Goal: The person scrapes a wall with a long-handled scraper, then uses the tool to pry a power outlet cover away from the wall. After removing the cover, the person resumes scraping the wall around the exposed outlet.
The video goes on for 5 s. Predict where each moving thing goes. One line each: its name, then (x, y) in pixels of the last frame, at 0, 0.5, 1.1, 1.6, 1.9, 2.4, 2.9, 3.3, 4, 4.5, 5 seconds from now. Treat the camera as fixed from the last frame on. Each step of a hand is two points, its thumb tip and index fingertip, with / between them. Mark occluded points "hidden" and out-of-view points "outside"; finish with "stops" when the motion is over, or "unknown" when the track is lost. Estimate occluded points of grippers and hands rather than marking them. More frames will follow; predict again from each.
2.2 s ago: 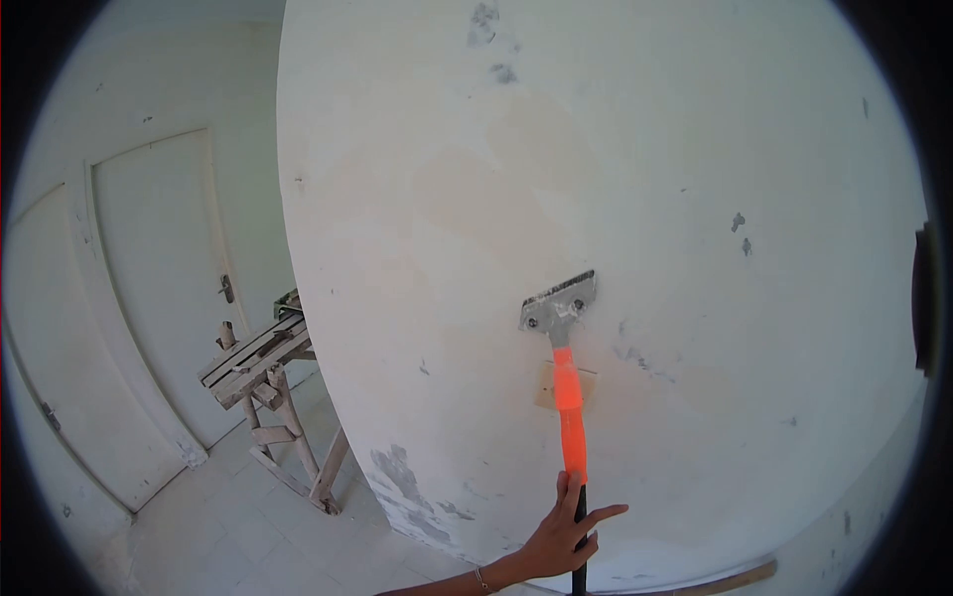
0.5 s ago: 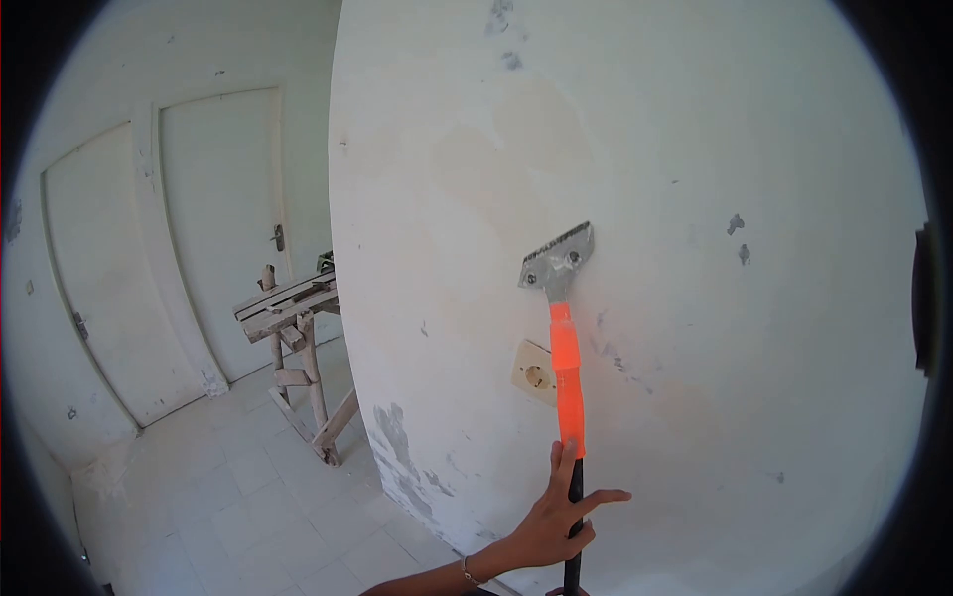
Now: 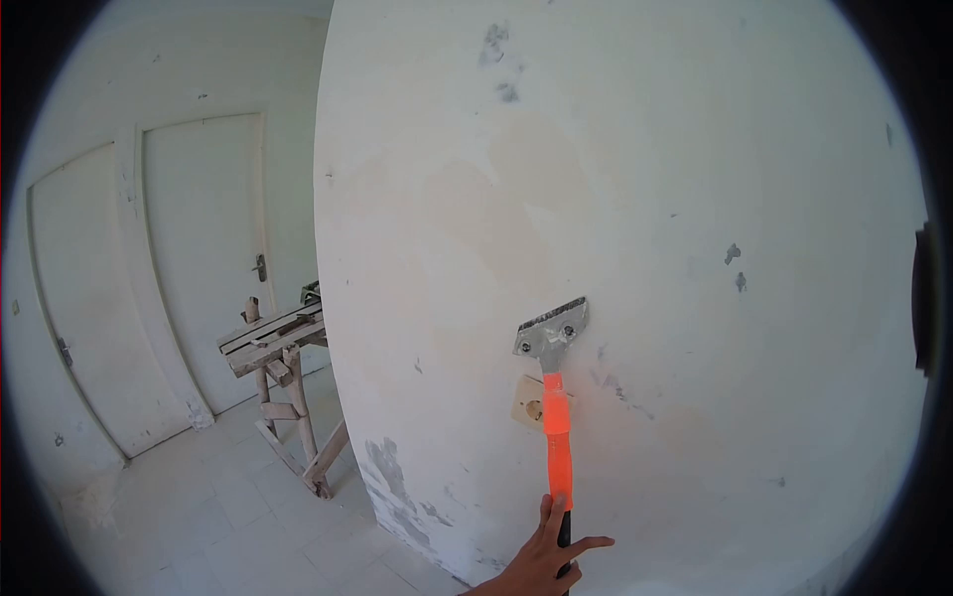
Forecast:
long orange and black scraper: hidden (543, 464) (539, 459) (536, 441) (538, 444) (536, 422) (538, 423) (536, 419) (516, 386) (514, 400) (512, 394)

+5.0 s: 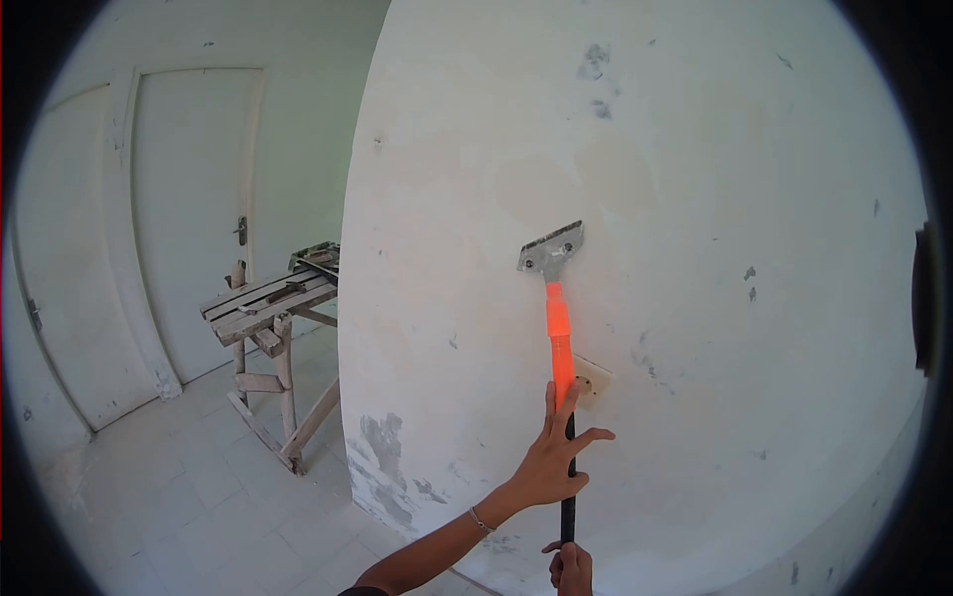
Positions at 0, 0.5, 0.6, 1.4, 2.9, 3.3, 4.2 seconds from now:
long orange and black scraper: (563, 370) (546, 336) (545, 337) (538, 307) (530, 307) (534, 309) hidden
left hand: (574, 464)/(612, 436) (565, 438)/(601, 406) (565, 440)/(600, 408) (565, 417)/(598, 382) (541, 433)/(566, 407) (544, 444)/(564, 422) unknown
right hand: (569, 537)/(543, 550) (561, 520)/(534, 541) (560, 523)/(533, 542) (557, 505)/(536, 523) (555, 508)/(531, 524) (551, 513)/(529, 523) unknown

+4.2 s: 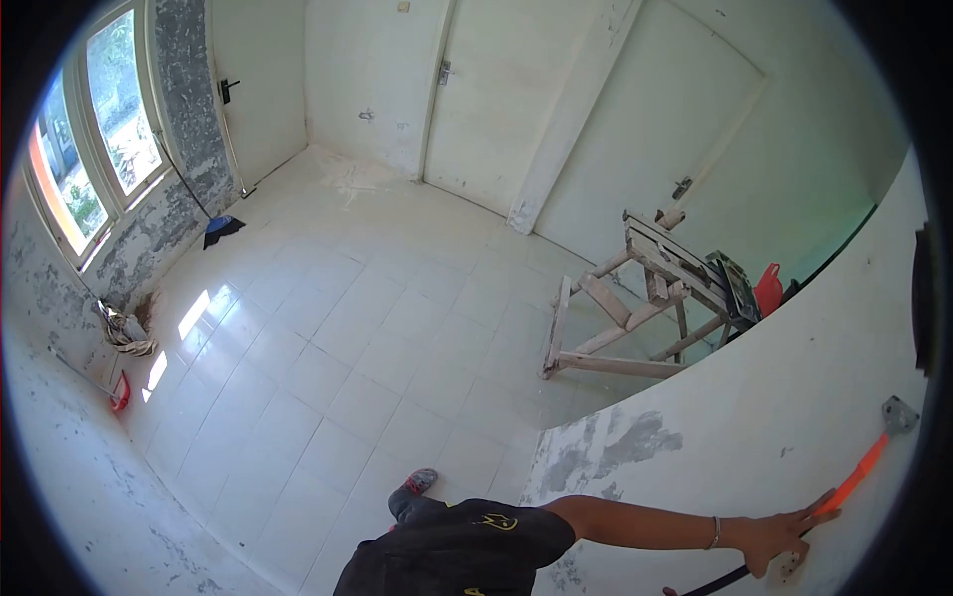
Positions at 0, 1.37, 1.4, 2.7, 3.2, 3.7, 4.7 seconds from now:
long orange and black scraper: hidden (838, 528) (840, 525) (808, 541) (836, 509) (853, 493) (829, 510)

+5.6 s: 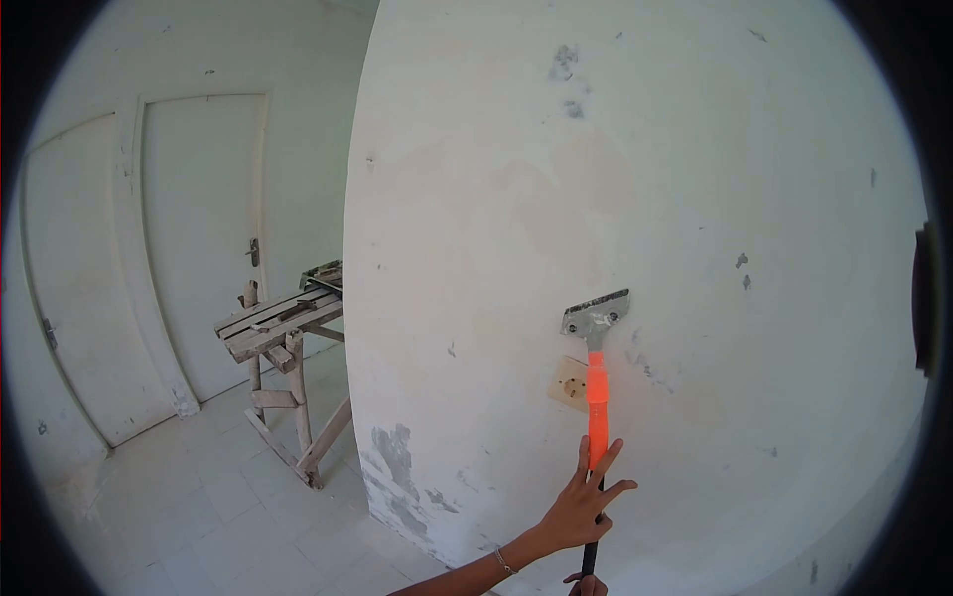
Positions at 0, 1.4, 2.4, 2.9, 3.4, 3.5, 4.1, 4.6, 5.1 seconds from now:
long orange and black scraper: (599, 440) (592, 421) (672, 408) (706, 365) (756, 320) (758, 301) (752, 263) (719, 271) (741, 259)
left hand: (599, 509)/(634, 485) (602, 509)/(637, 480) (715, 486)/(728, 448) (743, 443)/(740, 405) (791, 371)/(754, 332) (798, 352)/(752, 319) (799, 305)/(741, 283) (783, 308)/(721, 284) (792, 302)/(728, 277)
right hand: (588, 573)/(566, 581) (586, 585)/(563, 595) (711, 562)/(686, 579) (802, 512)/(786, 531) unknown

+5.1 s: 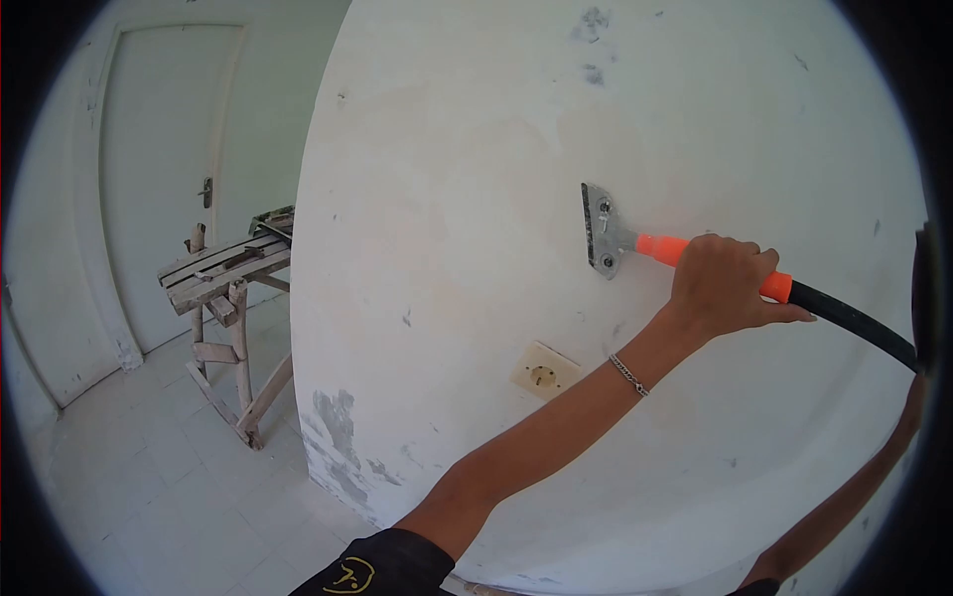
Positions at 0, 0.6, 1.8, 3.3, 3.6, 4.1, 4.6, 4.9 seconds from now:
long orange and black scraper: (744, 273) (739, 277) (756, 270) (798, 277) (753, 271) (775, 266) (797, 257) (778, 257)
left hand: (794, 329)/(734, 290) (781, 329)/(719, 293) (812, 330)/(752, 286) (834, 345)/(786, 293) (810, 347)/(756, 291) (821, 341)/(773, 285) (830, 331)/(786, 273) (818, 333)/(773, 276)

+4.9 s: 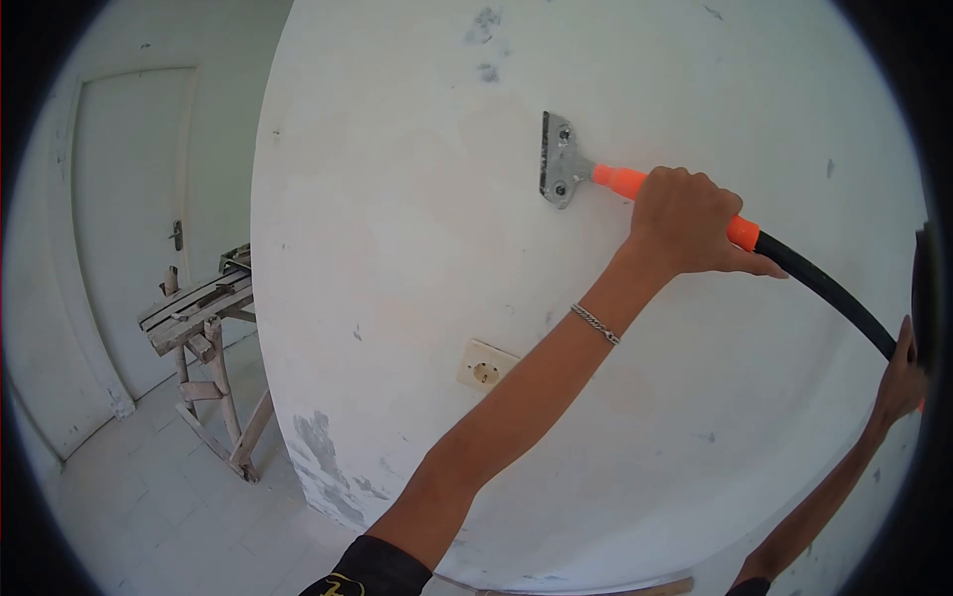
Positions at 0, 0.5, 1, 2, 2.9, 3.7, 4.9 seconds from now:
long orange and black scraper: (712, 218) (718, 210) (712, 208) (689, 203) (717, 196) (720, 200) (708, 196)
left hand: (762, 287)/(695, 235) (776, 286)/(707, 229) (771, 286)/(701, 229) (751, 276)/(680, 222) (772, 267)/(707, 216) (683, 199)/(680, 194) (670, 201)/(668, 195)

